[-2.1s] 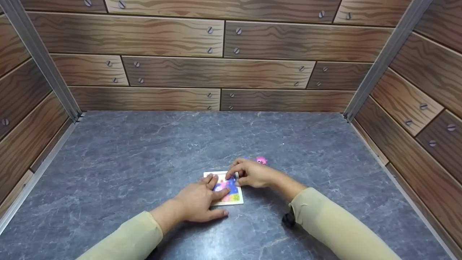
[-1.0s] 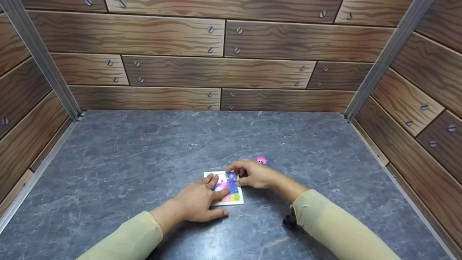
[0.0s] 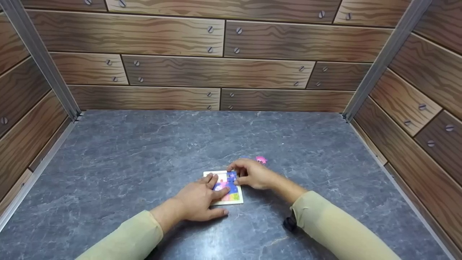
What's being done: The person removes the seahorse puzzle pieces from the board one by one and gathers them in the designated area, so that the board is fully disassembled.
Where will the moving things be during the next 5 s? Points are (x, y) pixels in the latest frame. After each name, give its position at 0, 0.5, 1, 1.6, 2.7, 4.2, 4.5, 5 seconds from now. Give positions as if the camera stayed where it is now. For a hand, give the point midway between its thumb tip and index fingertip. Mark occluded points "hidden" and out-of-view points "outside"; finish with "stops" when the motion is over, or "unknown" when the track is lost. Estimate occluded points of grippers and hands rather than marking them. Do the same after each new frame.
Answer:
blue-purple corner puzzle piece: (232, 176) (231, 176) (231, 176) (244, 161) (270, 153) (276, 159) stops
right hand: (237, 180) (238, 179) (239, 178) (251, 164) (276, 155) (282, 160) stops

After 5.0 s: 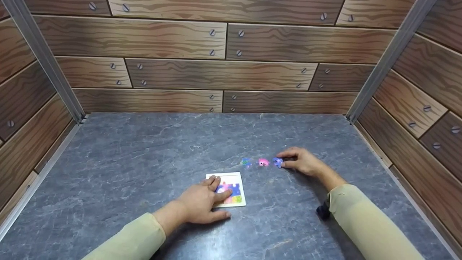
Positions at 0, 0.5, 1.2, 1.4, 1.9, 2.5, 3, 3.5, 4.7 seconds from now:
left hand: (239, 203) (239, 203) (238, 202) (238, 202) (237, 200) (227, 207) (224, 211) (224, 211) (230, 209)
right hand: (285, 163) (284, 164) (284, 160) (285, 159) (280, 156) (247, 170) (230, 180) (227, 188) (227, 190)

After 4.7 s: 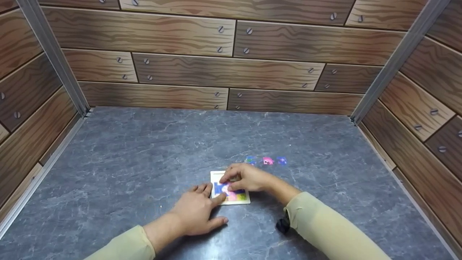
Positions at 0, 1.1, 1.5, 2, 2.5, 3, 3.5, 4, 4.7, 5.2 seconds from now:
blue puzzle piece with white patch: (219, 188) (220, 188) (220, 187) (219, 188) (219, 188) (220, 187) (220, 188) (220, 187) (220, 186) (229, 177)
right hand: (231, 188) (231, 187) (231, 187) (231, 187) (231, 187) (230, 188) (230, 188) (230, 189) (231, 186) (240, 177)

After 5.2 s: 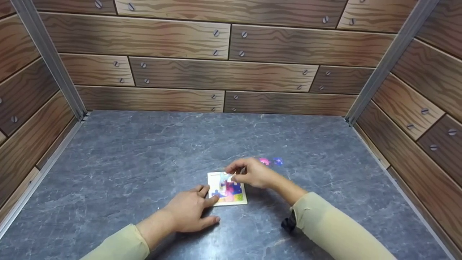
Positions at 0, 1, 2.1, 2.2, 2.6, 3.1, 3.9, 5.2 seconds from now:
blue puzzle piece with white patch: (226, 178) (247, 173) (251, 175) (251, 175) (251, 176) (250, 176) hidden hidden
right hand: (236, 178) (256, 175) (261, 177) (261, 177) (261, 177) (255, 175) (236, 185) (235, 188)

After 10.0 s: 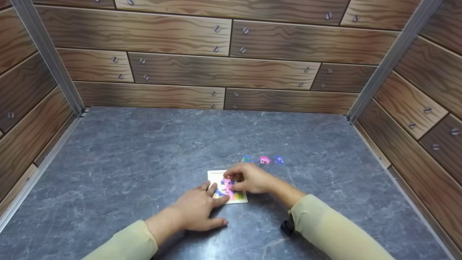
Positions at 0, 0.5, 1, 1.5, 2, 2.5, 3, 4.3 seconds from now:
pink puzzle piece with blue corners: (228, 184) (231, 178) (246, 171) (262, 169) (268, 172) stops
right hand: (234, 185) (239, 178) (253, 172) (269, 170) (276, 173) (276, 177) stops

